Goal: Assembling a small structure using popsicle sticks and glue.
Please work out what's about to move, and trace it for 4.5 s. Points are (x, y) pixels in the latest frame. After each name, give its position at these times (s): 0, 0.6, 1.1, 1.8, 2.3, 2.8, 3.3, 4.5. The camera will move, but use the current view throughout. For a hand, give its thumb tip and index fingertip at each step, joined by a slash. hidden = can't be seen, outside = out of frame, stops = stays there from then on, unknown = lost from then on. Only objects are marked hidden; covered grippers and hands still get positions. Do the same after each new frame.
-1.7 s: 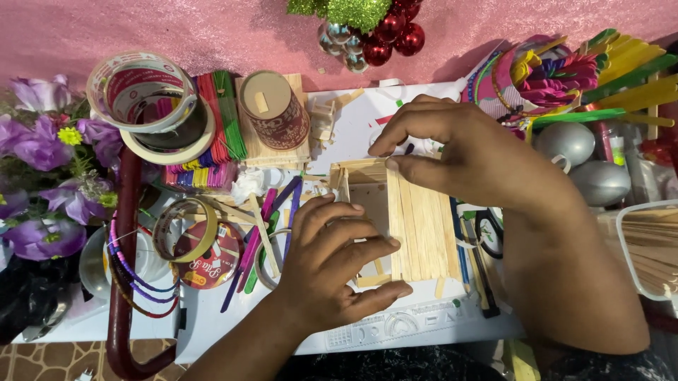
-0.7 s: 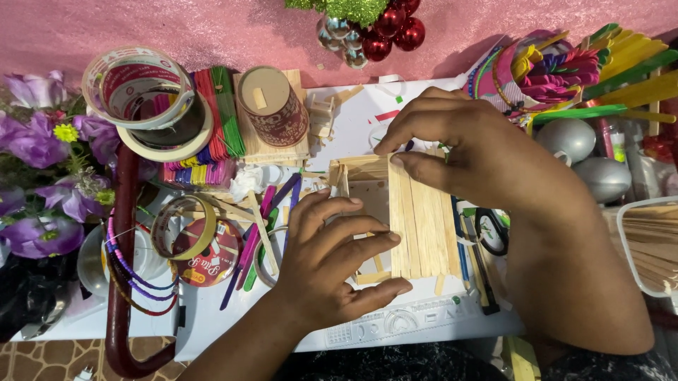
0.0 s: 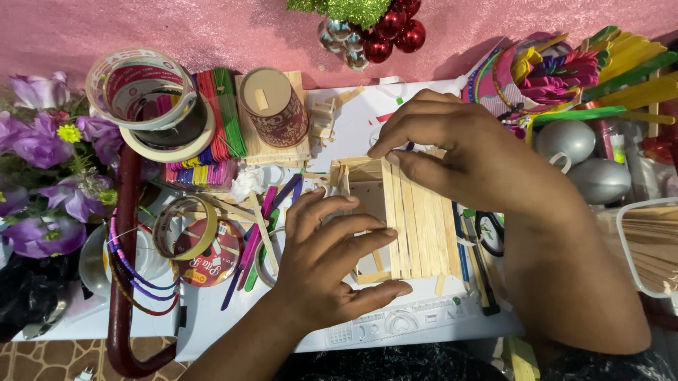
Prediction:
plain wooden popsicle stick: (377, 259) (377, 259) (377, 259) (377, 259) (377, 259) (377, 259) (377, 259) (384, 297)
left hand: (413, 289)/(393, 237) (414, 287)/(391, 235) (412, 289)/(389, 234) (407, 286)/(380, 250) (405, 283)/(385, 257) (404, 282)/(386, 254) (369, 318)/(351, 245) (298, 288)/(294, 283)
right hand: (392, 160)/(373, 157) (399, 154)/(374, 156) (412, 143)/(389, 138) (475, 208)/(473, 208) (462, 222)/(457, 217) (462, 222)/(455, 217) (483, 231)/(475, 235) (425, 304)/(403, 293)

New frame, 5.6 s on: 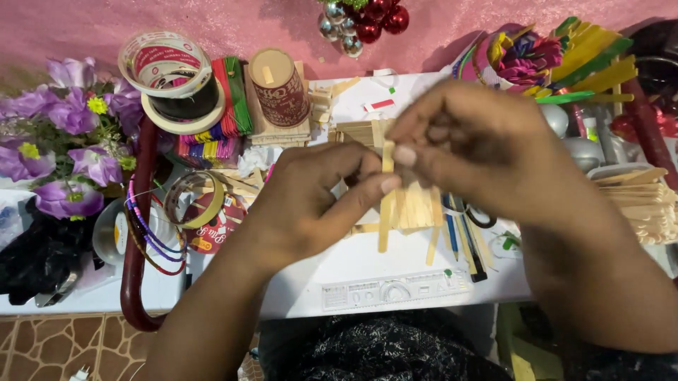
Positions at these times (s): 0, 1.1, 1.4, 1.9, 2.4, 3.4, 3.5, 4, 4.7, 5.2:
plain wooden popsicle stick: (386, 196) (369, 163) (370, 166) (371, 166) (373, 167) (374, 171) stops
left hand: (391, 184)/(369, 200) (388, 225)/(364, 206) (388, 220)/(364, 207) (388, 221)/(366, 207) (390, 219)/(366, 204) (392, 222)/(367, 203) (391, 221)/(366, 202) (392, 225)/(367, 200) (344, 182)/(346, 170) (341, 165)/(354, 133)
right hand: (403, 168)/(394, 142) (364, 113)/(365, 110) (363, 116)/(365, 117) (378, 113)/(365, 113) (382, 113)/(366, 114) (383, 116)/(367, 116) (383, 116)/(368, 116) (382, 118)/(367, 117) (397, 92)/(385, 89) (466, 102)/(449, 96)

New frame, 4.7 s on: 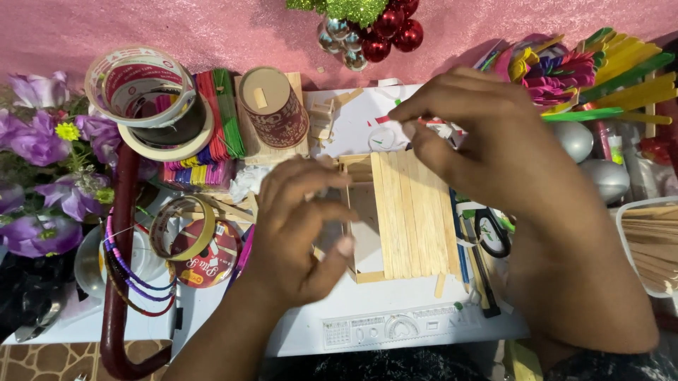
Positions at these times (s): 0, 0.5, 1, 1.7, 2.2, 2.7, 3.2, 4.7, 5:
left hand: (348, 238)/(350, 217) (344, 213)/(359, 172) (349, 213)/(361, 181) (354, 212)/(366, 179) (353, 213)/(367, 183) (370, 242)/(390, 193) (370, 240)/(388, 189) (368, 234)/(381, 184) (360, 232)/(363, 206)
right hand: (409, 128)/(395, 124) (496, 153)/(474, 140) (467, 190)/(460, 173) (456, 199)/(453, 177) (462, 198)/(457, 178) (463, 200)/(457, 183) (461, 203)/(457, 184) (458, 208)/(455, 187) (458, 210)/(457, 185)

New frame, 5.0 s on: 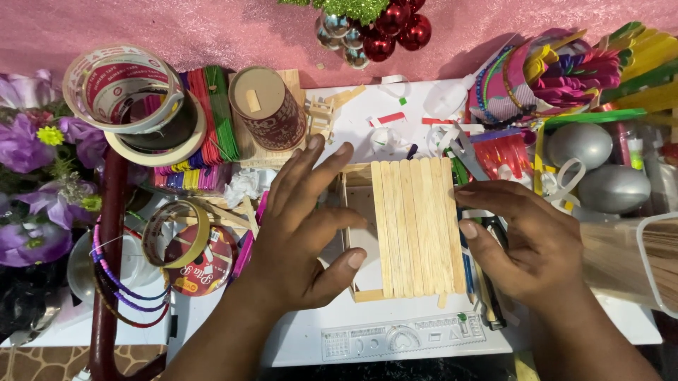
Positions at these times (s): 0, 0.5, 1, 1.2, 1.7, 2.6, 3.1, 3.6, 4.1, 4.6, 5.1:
plain wooden popsicle stick: hidden (319, 249) (319, 249) (320, 263) (296, 282) (362, 236) (363, 242) (366, 240) stops
left hand: (358, 251)/(362, 220) (307, 215)/(308, 209) (308, 287)/(302, 274) (299, 296)/(302, 276) (287, 311)/(283, 291) (363, 296)/(342, 265) (381, 307)/(357, 287) (380, 301)/(361, 286) stops
right hand: (465, 224)/(465, 198) (481, 213)/(476, 193) (504, 198)/(494, 184) (501, 192)/(493, 182) (541, 230)/(530, 220) (366, 185)/(347, 169) (367, 186)/(356, 175) (382, 167)/(350, 171) (392, 174)/(346, 169) stops

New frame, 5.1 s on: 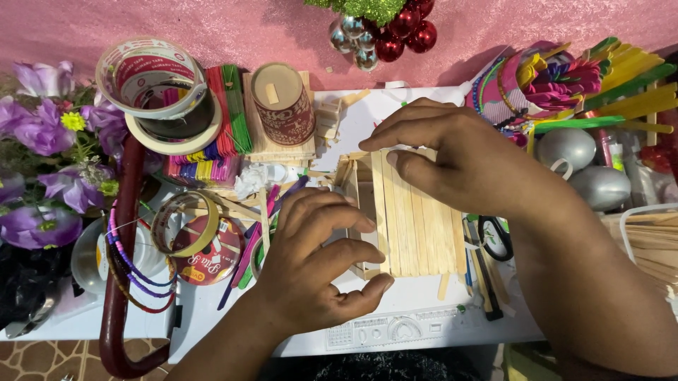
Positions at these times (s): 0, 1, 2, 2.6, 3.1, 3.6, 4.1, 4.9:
plain wooden popsicle stick: (443, 286) (443, 286) (450, 294) (470, 309) (598, 256) (395, 205) (394, 220) (368, 209)
left hand: (393, 274)/(373, 256) (390, 285)/(371, 255) (333, 219)/(339, 213) (326, 222)/(335, 214) (339, 228)/(353, 218) (333, 222)/(343, 211) (333, 221)/(345, 212) (367, 275)/(352, 250)
right hand: (403, 158)/(362, 150) (424, 147)/(397, 121) (461, 282)/(453, 280) (480, 316)/(477, 313) (598, 271)/(614, 221) (432, 191)/(431, 171) (423, 205)/(411, 197) (368, 157)/(358, 149)

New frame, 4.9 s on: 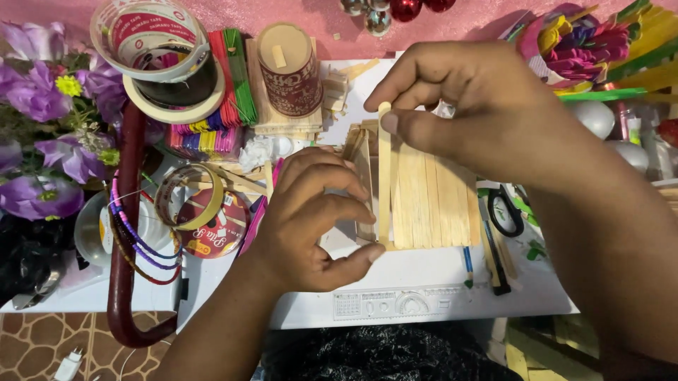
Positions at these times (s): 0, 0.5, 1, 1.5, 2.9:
left hand: (382, 244)/(366, 218) (393, 245)/(380, 223) (397, 249)/(381, 229) (395, 266)/(367, 229) (343, 194)/(340, 169)
right hand: (386, 120)/(375, 111) (382, 123)/(376, 116) (382, 123)/(369, 113) (381, 126)/(370, 115) outside

